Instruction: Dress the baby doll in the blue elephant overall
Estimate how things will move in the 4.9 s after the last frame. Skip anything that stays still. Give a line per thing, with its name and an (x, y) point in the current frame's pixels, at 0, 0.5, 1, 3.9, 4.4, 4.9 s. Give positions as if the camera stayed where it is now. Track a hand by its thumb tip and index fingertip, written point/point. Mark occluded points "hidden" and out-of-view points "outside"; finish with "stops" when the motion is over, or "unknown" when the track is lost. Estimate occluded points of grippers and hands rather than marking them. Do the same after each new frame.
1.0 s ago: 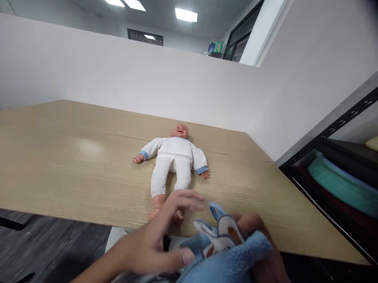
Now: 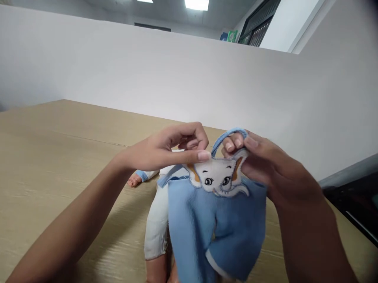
blue elephant overall: (216, 208) (198, 194) (209, 191) (201, 183) (191, 241) (173, 249)
left hand: (209, 156)/(197, 154) (205, 135)/(195, 140) (192, 189)/(191, 176) (178, 186)/(175, 185) (182, 270)/(194, 233) (163, 251)/(162, 248)
right hand: (239, 136)/(232, 148) (228, 172)/(222, 154) (215, 187)/(218, 154) unknown

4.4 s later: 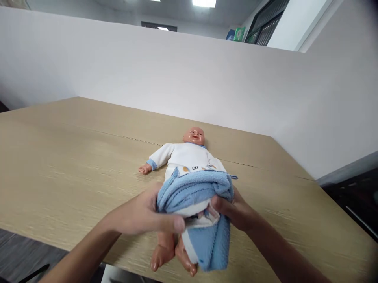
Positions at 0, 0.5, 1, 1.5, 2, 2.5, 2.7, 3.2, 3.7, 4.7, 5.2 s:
blue elephant overall: (198, 206) (181, 219) (183, 198) (178, 213) (174, 224) (173, 225) (175, 222) (179, 207) (183, 214) (190, 207) (195, 209)
left hand: (192, 219)/(200, 202) (174, 218)/(172, 220) (176, 186)/(176, 193) (173, 206)/(172, 211) (163, 219)/(164, 225) (156, 226)/(162, 213) (156, 216)/(160, 202) (159, 190)/(163, 184) (163, 192)/(166, 178) (192, 219)/(195, 212) (187, 226)/(199, 216)
right hand: (206, 206)/(191, 196) (184, 223)/(174, 200) (185, 193)/(181, 188) (179, 205)/(174, 200) (175, 226)/(167, 207) (180, 229)/(168, 211) (181, 224)/(174, 216) (185, 203)/(185, 188) (199, 204)/(189, 189) (211, 204)/(197, 195) (221, 198)/(204, 197)

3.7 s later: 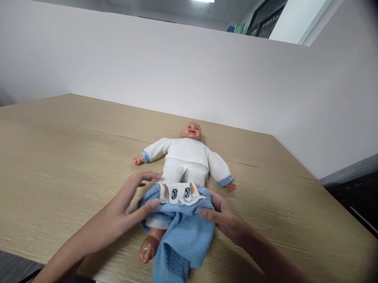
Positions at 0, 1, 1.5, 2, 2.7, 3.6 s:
blue elephant overall: (180, 222) (188, 215) (194, 217) (197, 217) (195, 213) (194, 210)
left hand: (157, 198)/(161, 181) (189, 231)/(193, 222) (183, 240)/(198, 225) (184, 239)/(194, 224) (164, 243)/(192, 228) (191, 217)/(203, 217)
right hand: (198, 211)/(187, 192) (211, 211)/(195, 200) (222, 204)/(203, 201) (224, 204)/(215, 211) (220, 209)/(201, 204) (224, 227)/(202, 217)

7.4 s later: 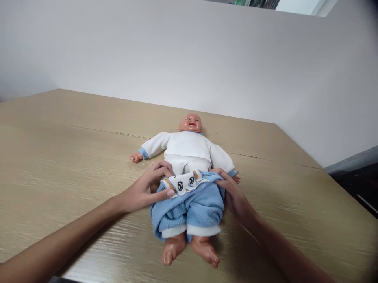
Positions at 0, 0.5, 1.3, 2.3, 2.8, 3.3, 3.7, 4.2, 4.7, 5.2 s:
blue elephant overall: (189, 204) (191, 205) (192, 209) (189, 201) (187, 189) (185, 193) (186, 187) (186, 190) stops
left hand: (175, 195)/(174, 185) (169, 199)/(172, 194) (163, 218)/(174, 193) (163, 179)/(168, 174) (167, 156)/(165, 160) (173, 164)/(170, 165) (180, 152)/(175, 158) (171, 156)/(170, 160) (168, 166)/(167, 166) (168, 157)/(168, 160)
right hand: (215, 179)/(212, 179) (210, 179)/(205, 177) (212, 179)/(206, 175) (213, 179)/(211, 182) (206, 166)/(208, 165) (205, 168)/(206, 173) (209, 157)/(202, 156) (212, 158)/(205, 159) (216, 164)/(207, 164) (216, 161)/(213, 164)

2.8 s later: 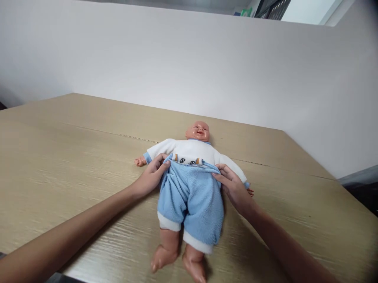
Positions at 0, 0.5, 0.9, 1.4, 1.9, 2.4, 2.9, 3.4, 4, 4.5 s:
left hand: (173, 160)/(171, 164) (179, 169)/(176, 169) (186, 157)/(181, 163) (177, 160)/(175, 164) (174, 170)/(172, 170) (175, 162)/(173, 164) (176, 162)/(173, 166) (176, 160)/(176, 159) (175, 159)/(170, 165) (176, 154)/(179, 156)
right hand: (211, 172)/(214, 171) (211, 174)/(212, 180) (215, 163)/(207, 161) (218, 164)/(210, 165) (221, 170)/(213, 170) (222, 168)/(219, 171) (216, 170)/(212, 173) (221, 166)/(214, 161) (216, 168)/(214, 174) unknown

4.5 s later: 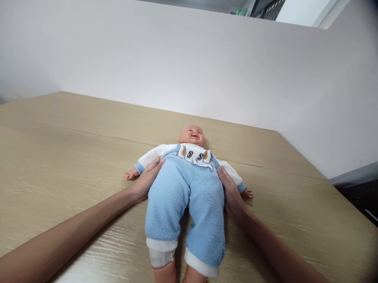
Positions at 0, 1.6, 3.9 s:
left hand: (170, 159)/(173, 160) (160, 157)/(162, 157) unknown

